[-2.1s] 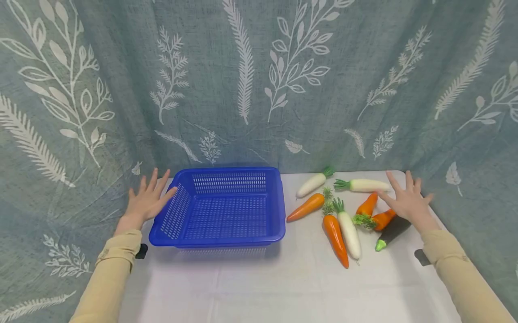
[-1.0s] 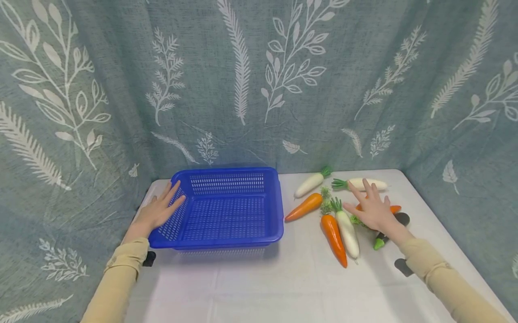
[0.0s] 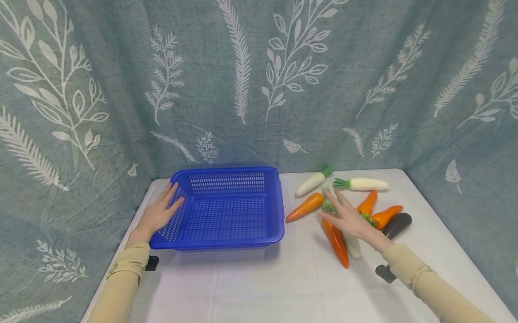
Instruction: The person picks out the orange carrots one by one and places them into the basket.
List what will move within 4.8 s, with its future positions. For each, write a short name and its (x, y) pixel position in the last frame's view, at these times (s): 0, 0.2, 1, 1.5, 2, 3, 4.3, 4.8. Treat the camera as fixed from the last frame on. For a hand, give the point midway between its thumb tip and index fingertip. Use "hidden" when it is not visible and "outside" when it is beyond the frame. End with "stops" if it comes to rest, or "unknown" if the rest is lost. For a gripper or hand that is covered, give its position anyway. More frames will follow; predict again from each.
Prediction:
dark orange carrot: (335, 240) (335, 240) (334, 239) (326, 241) (321, 240) (321, 241) (323, 235) (322, 228)
right hand: (311, 199) (309, 199) (309, 212) (306, 217) (304, 218) (305, 219) (308, 212) (309, 205)

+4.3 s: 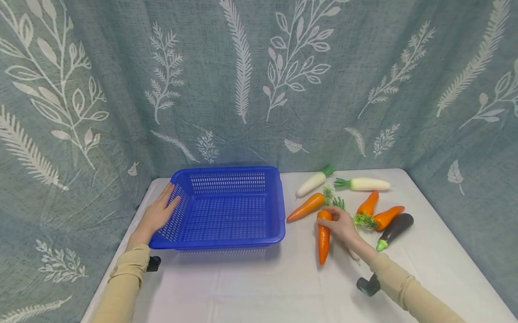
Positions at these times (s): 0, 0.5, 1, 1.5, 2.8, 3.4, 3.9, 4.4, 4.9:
dark orange carrot: (324, 236) (323, 228) (325, 212) (322, 209) (293, 204) (277, 205) (263, 206) (250, 209) (243, 214)
right hand: (309, 212) (310, 206) (314, 189) (313, 187) (288, 184) (273, 185) (260, 186) (248, 189) (240, 195)

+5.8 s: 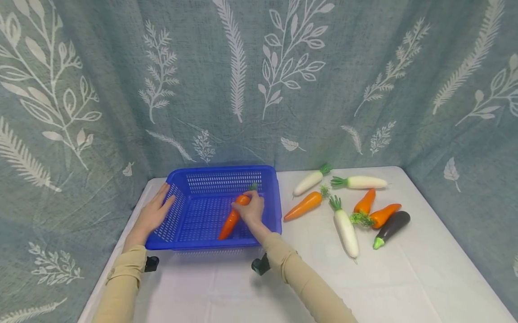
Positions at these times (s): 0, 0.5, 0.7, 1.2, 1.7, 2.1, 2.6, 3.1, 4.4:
dark orange carrot: (233, 217) (236, 219) (234, 221) (225, 221) (215, 222) stops
right hand: (230, 199) (231, 202) (231, 205) (227, 209) (218, 213) (220, 212) (220, 210) (221, 209) (225, 201)

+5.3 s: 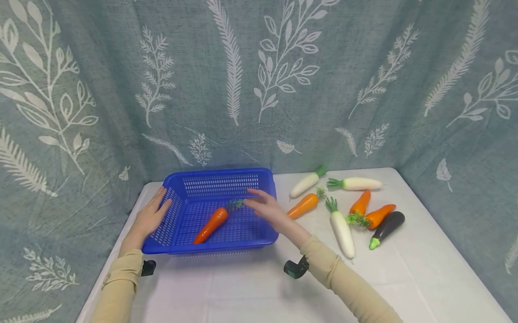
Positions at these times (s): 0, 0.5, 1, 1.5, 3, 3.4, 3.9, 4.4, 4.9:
right hand: (237, 195) (253, 190) (268, 184) (284, 180) (302, 194) (299, 195) stops

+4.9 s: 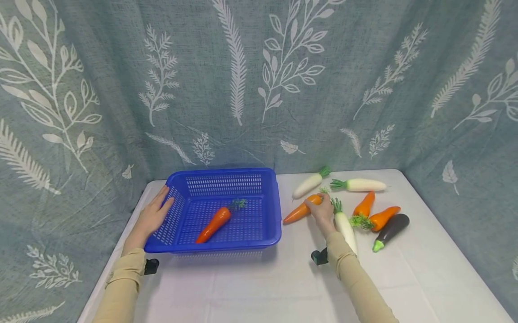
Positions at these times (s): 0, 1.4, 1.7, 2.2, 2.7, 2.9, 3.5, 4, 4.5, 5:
light orange carrot: (304, 208) (305, 211) (305, 211) (309, 203) (311, 196) (310, 192) (306, 191) (295, 192) (284, 194) (269, 197)
right hand: (300, 197) (301, 198) (302, 198) (306, 192) (309, 183) (309, 179) (305, 178) (294, 179) (282, 180) (267, 181)

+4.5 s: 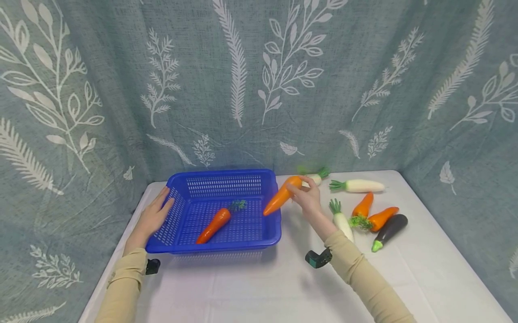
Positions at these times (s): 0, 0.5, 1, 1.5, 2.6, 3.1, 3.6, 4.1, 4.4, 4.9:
light orange carrot: (283, 195) (269, 197) (258, 199) (246, 203) (236, 215) (233, 220) (232, 222) (233, 224) (231, 225) (225, 224)
right hand: (282, 181) (267, 182) (257, 183) (246, 187) (235, 199) (232, 205) (230, 207) (231, 208) (231, 210) (225, 213)

